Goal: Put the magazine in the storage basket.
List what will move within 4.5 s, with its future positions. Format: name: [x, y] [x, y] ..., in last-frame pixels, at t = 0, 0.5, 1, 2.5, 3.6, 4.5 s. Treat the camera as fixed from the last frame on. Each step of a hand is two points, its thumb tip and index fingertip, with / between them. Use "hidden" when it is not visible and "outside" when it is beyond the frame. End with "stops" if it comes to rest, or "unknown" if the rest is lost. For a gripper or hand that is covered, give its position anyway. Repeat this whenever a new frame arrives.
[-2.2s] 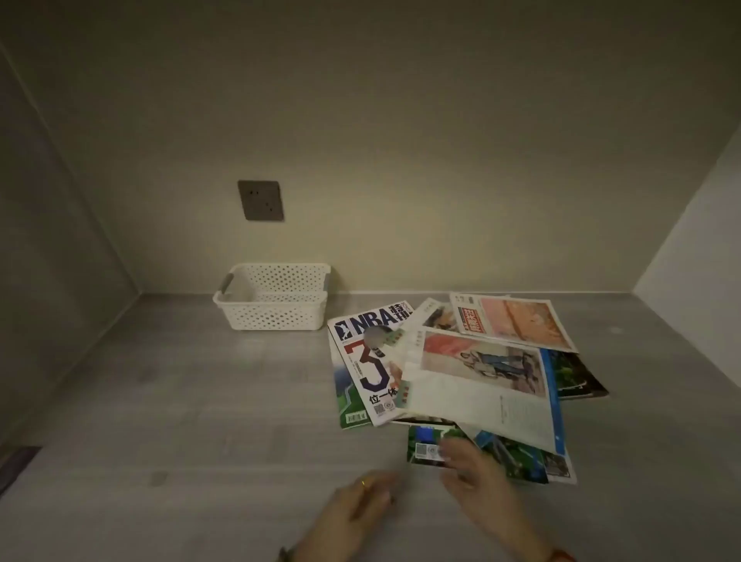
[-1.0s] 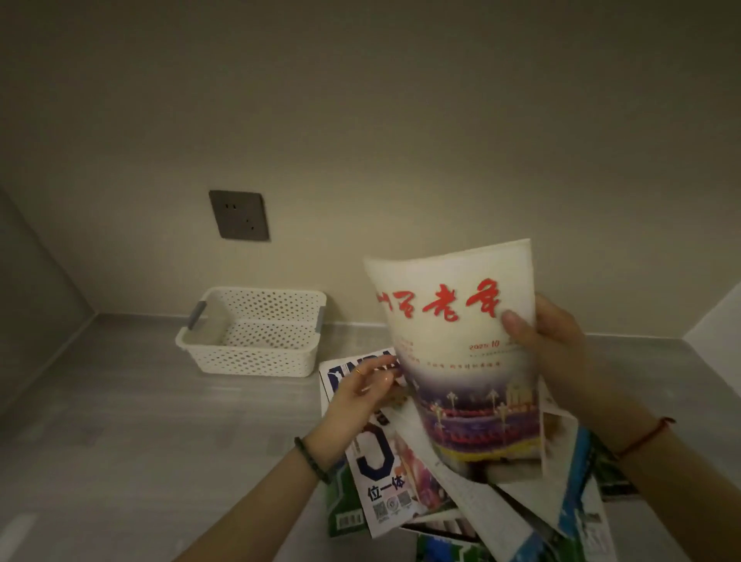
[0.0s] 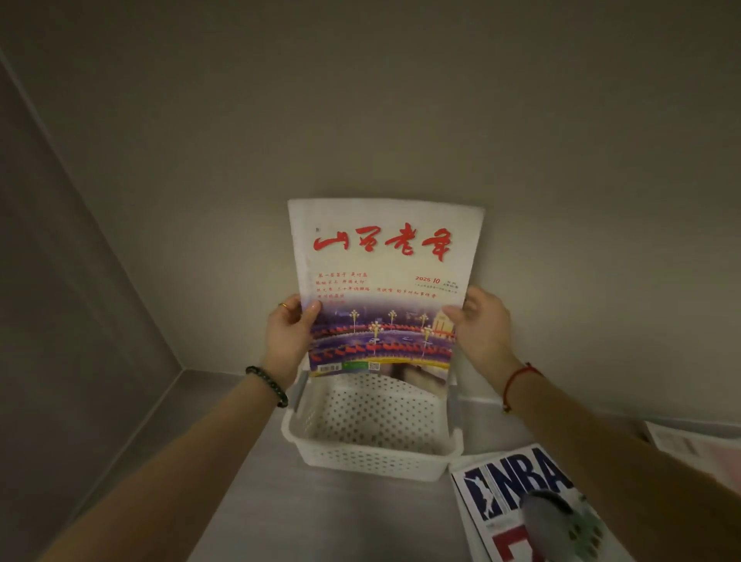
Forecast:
white magazine with purple night-scene cover: [382, 290] [379, 325] [384, 338] [486, 485] [390, 478] [323, 328]
Special Focus magazine with pink-orange cover: [704, 454] [704, 454] [704, 454] outside [543, 434] [415, 330]
left hand: [316, 301]/[322, 298] [326, 331]/[315, 331] [360, 361]/[347, 358] outside outside/[362, 462] [315, 268]/[310, 263]
right hand: [450, 304]/[447, 291] [437, 336]/[437, 341] [521, 419]/[520, 405] outside [677, 477]/[661, 461] [462, 323]/[460, 318]

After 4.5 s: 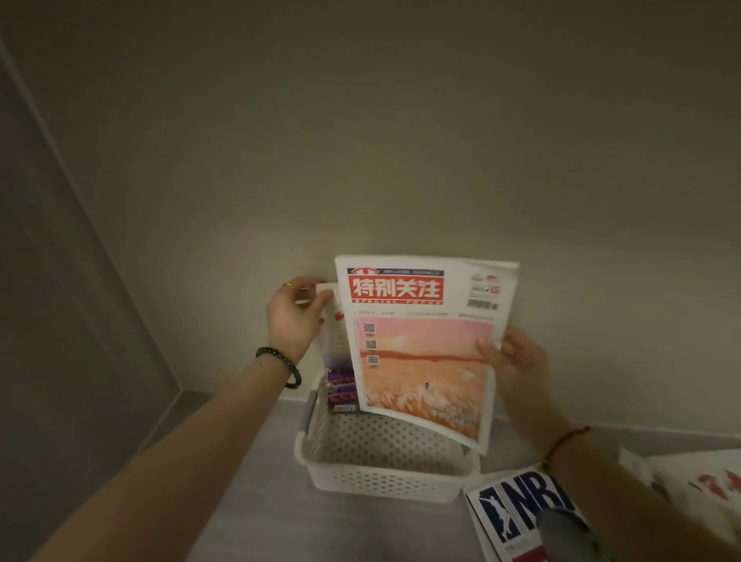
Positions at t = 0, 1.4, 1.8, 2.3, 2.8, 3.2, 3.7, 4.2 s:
white magazine with purple night-scene cover: [336, 348] [466, 321] [457, 315] [451, 339] stops
Special Focus magazine with pink-orange cover: [423, 348] [400, 364] [391, 361] [382, 356] stops
white magazine with autumn forest cover: [677, 521] [677, 521] [677, 521] [677, 521] [677, 521] [648, 555] [640, 543] [598, 525]
left hand: [328, 287]/[323, 282] [340, 346]/[345, 345] [334, 347]/[334, 351] [330, 354]/[308, 350] [500, 464]/[479, 455] outside outside outside
right hand: [478, 342]/[476, 336] [441, 361]/[446, 353] [443, 357]/[441, 357] [487, 373]/[491, 365] [709, 532]/[708, 514] outside outside outside

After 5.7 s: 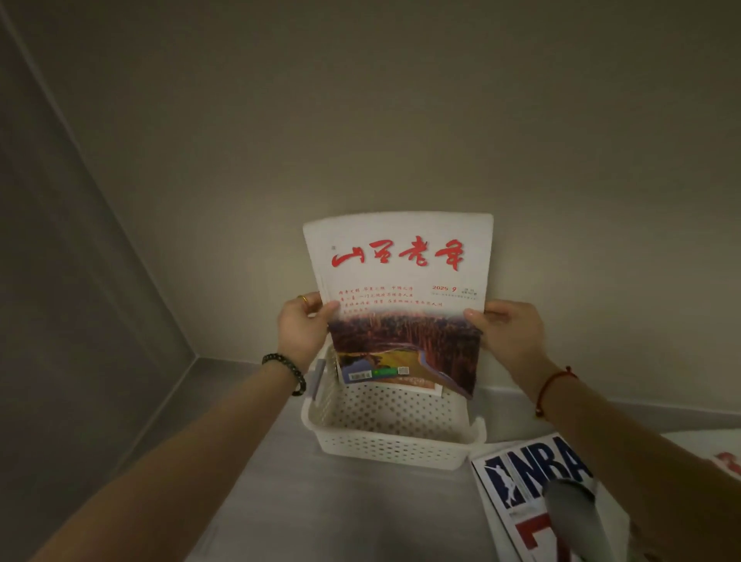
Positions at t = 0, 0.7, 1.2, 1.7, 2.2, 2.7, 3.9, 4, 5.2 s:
white magazine with autumn forest cover: [403, 304] [405, 322] [395, 320] [398, 326] [398, 326] [398, 326] [398, 326] hidden hidden
white magazine with pink lake cover: [707, 552] [707, 552] [707, 552] [707, 552] outside [646, 483] [404, 300] [401, 310] [398, 328]
left hand: [334, 301]/[335, 297] [338, 320]/[336, 317] [345, 348]/[341, 354] [575, 494]/[581, 513] outside [653, 474]/[686, 506] [329, 314]/[328, 309] [330, 324]/[331, 321] [357, 360]/[356, 364]
right hand: [464, 310]/[466, 322] [458, 327]/[461, 326] [548, 389]/[542, 371] outside outside outside [469, 304]/[466, 302] [462, 315]/[460, 317] [579, 399]/[575, 381]

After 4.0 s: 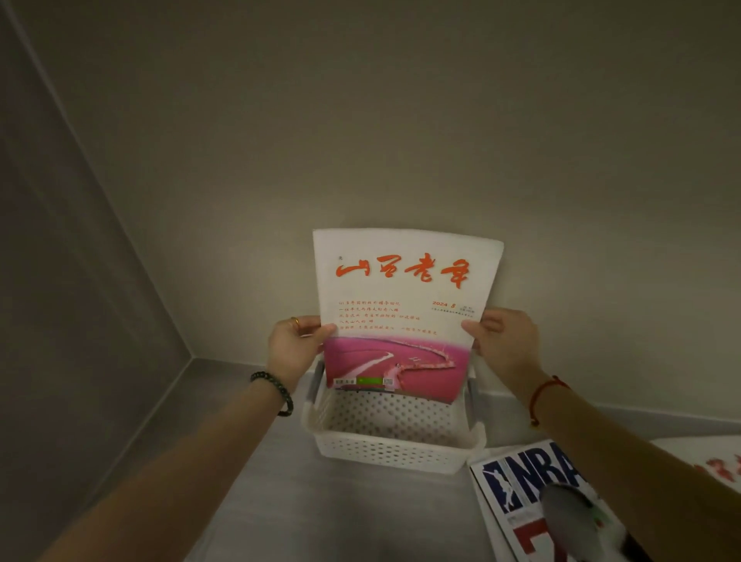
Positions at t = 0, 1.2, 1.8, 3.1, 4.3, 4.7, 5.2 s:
white magazine with pink lake cover: [402, 314] [414, 345] [437, 386] stops
English magazine with woman on cover: [702, 491] [702, 491] outside [733, 525] [403, 312] [398, 338] [395, 343]
left hand: [332, 327]/[333, 324] [360, 364]/[357, 368] [625, 552]/outside outside [343, 310]/[331, 310] [347, 335]/[332, 338] [363, 356]/[352, 363]
right hand: [464, 321]/[462, 322] [579, 405]/[575, 388] outside outside [470, 314]/[469, 335] [449, 343]/[447, 357] [483, 372]/[483, 367]

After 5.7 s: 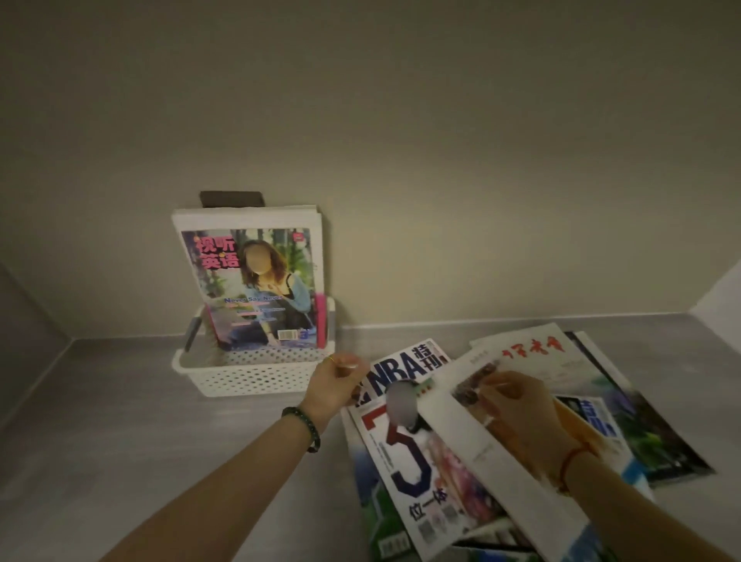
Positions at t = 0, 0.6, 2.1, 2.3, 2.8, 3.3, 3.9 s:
white magazine with autumn forest cover: [527, 452] [502, 452] [312, 281] [265, 229] [267, 277] [270, 282] [266, 283]
left hand: [369, 361]/[362, 360] [504, 444]/[489, 416] [215, 264]/[237, 272] [162, 223]/[177, 229] [199, 270]/[197, 275] [207, 277]/[197, 282] [257, 308]/[253, 316]
right hand: [482, 388]/[477, 394] [577, 468]/[581, 435] [375, 271]/[372, 258] [330, 235]/[324, 234] [310, 273]/[304, 276] [316, 279]/[319, 279] [427, 314]/[426, 307]

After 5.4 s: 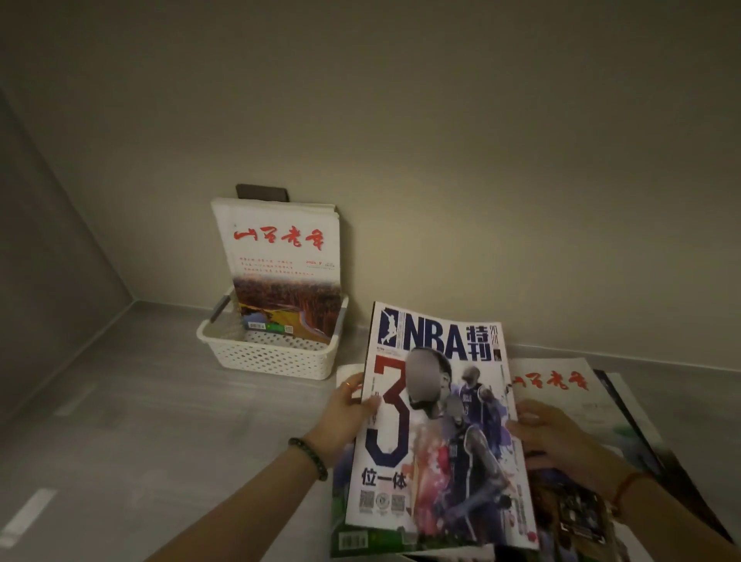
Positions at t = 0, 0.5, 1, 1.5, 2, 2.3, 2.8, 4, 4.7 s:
NBA magazine: [440, 425] [313, 226] [301, 269] [297, 280] [286, 272] [268, 271] [268, 271] [268, 271] hidden
white magazine with green landscape cover: [344, 487] [344, 487] [344, 487] [344, 487] [344, 487] [344, 487] [400, 457] [377, 335] [286, 257]
left hand: [379, 399]/[381, 378] [219, 226]/[226, 216] [231, 266]/[233, 261] [242, 263]/[243, 255] [239, 262]/[244, 263] [216, 275]/[211, 276] [317, 387]/[327, 400] [301, 331]/[315, 326] [217, 259]/[223, 258]
right hand: [504, 425]/[498, 419] [349, 256]/[349, 249] [330, 277]/[332, 281] [330, 274]/[333, 268] [326, 273]/[330, 271] [367, 292]/[371, 285] [473, 421]/[460, 428] [429, 345]/[430, 340] [321, 269]/[323, 267]

